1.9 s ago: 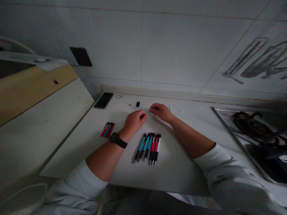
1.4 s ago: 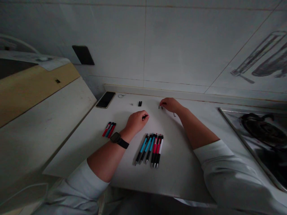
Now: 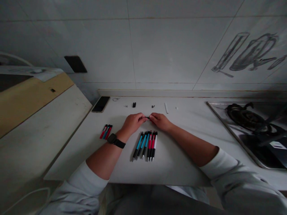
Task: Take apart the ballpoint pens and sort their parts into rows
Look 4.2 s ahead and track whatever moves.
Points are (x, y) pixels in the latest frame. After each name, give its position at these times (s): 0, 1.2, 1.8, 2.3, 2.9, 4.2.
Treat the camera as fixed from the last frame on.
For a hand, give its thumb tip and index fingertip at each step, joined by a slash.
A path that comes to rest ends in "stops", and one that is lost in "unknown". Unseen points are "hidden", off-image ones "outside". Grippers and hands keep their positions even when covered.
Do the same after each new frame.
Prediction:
black pen grip: (147, 117) (145, 115) (148, 115) (148, 116) (147, 116) (139, 105)
left hand: (147, 119)/(146, 120) (143, 112)/(141, 121) (141, 112)/(140, 120) (123, 105)/(123, 105) (123, 106)/(125, 105) (140, 120)/(139, 120)
right hand: (149, 116)/(152, 122) (146, 117)/(146, 117) (147, 117)/(146, 116) (147, 118)/(147, 117) (147, 119)/(145, 117) (139, 104)/(139, 104)

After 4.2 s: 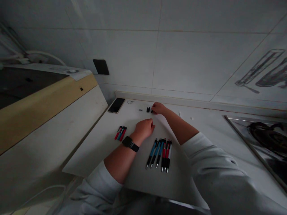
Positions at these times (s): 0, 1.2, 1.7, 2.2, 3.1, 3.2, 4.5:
white ballpoint pen barrel: (170, 151) (170, 151) (173, 151) (176, 125) (171, 126) (170, 125) (170, 128)
black pen grip: (168, 164) (168, 164) (169, 162) (168, 124) (162, 125) (162, 125) (163, 127)
silver pen tip: (167, 171) (167, 171) (166, 167) (163, 123) hidden hidden hidden
left hand: (154, 126)/(152, 126) (153, 125)/(152, 125) (153, 125)/(151, 126) (157, 118)/(157, 117) (162, 126)/(162, 126) (162, 127)/(162, 126) (163, 129)/(163, 127)
right hand: (152, 110)/(152, 109) (173, 140)/(169, 138) (177, 148)/(172, 147) (180, 128)/(179, 127) (174, 127)/(173, 126) (174, 127)/(172, 125) (172, 130)/(171, 131)

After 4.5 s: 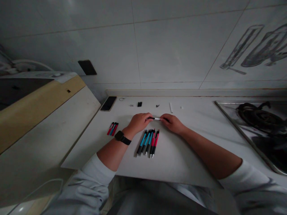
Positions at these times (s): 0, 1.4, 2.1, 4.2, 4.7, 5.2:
white ballpoint pen barrel: (159, 119) (172, 118) (181, 110) (108, 128) stops
small white pen clicker piece: hidden hidden (166, 122) hidden (167, 123) (187, 107)
right hand: (161, 120)/(161, 122) (171, 119)/(171, 120) (176, 110)/(181, 110) (112, 111)/(113, 111) (168, 121)/(166, 121) (188, 107)/(186, 107)

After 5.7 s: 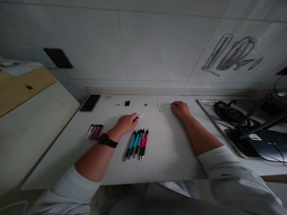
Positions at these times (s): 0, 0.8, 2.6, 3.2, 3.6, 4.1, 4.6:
white ink refill: (141, 116) (144, 118) hidden (157, 105) stops
small pen spring: hidden hidden (140, 118) (139, 116) (134, 111) (149, 103) (148, 104)
black pen grip: (135, 119) (137, 119) (135, 119) (135, 118) (130, 114) stops
left hand: (136, 120)/(138, 118) (141, 120)/(142, 118) (138, 119)/(139, 120) (138, 118)/(138, 118) (134, 113)/(134, 113) stops
right hand: (173, 105)/(171, 105) (149, 118)/(148, 120) unknown

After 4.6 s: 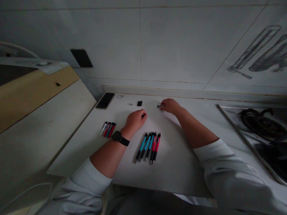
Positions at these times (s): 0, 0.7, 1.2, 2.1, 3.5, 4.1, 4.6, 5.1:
black pen grip: (143, 115) (144, 115) (144, 116) (144, 116) (153, 115) (152, 113) (151, 114) (149, 116)
left hand: (147, 116)/(147, 116) (147, 116)/(147, 116) (147, 116)/(147, 116) (147, 116)/(147, 116) (149, 115)/(148, 120) (148, 112)/(145, 119) (149, 112)/(146, 120) (126, 102)/(126, 103)
right hand: (161, 108)/(162, 105) (162, 107)/(160, 106) (162, 107)/(161, 106) (162, 105)/(161, 105) (154, 113)/(156, 118) (151, 115)/(152, 116) (152, 114)/(153, 116) (150, 116)/(150, 116)

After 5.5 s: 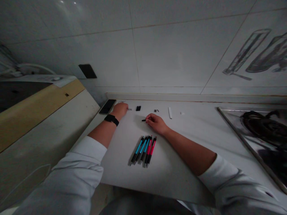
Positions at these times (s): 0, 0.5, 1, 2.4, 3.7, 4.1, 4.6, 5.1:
black pen grip: (145, 120) (145, 120) (145, 121) (141, 108) stops
red ballpoint pen: (152, 151) (152, 151) (152, 151) (152, 151) (157, 134) (154, 125) stops

